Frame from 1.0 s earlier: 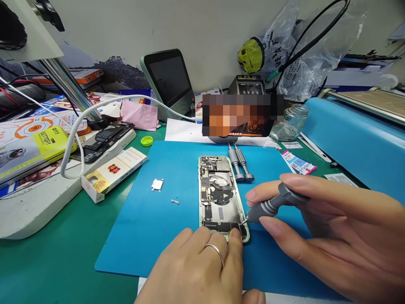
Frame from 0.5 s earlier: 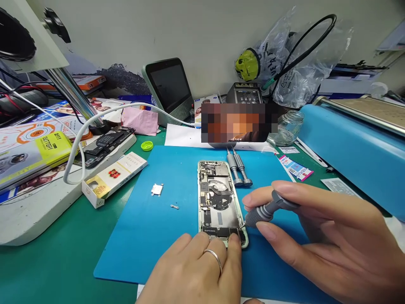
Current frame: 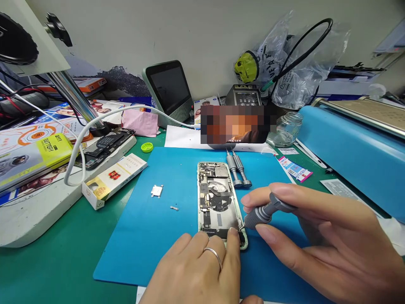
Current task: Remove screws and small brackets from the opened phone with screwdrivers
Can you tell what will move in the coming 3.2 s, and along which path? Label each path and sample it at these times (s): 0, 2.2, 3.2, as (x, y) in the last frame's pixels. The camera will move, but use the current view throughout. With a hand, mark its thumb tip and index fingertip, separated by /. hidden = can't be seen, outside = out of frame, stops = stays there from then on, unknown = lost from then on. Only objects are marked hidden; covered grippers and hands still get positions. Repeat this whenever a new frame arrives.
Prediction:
right hand: (265, 222)/(269, 186) (264, 222)/(273, 186) (267, 227)/(289, 189)

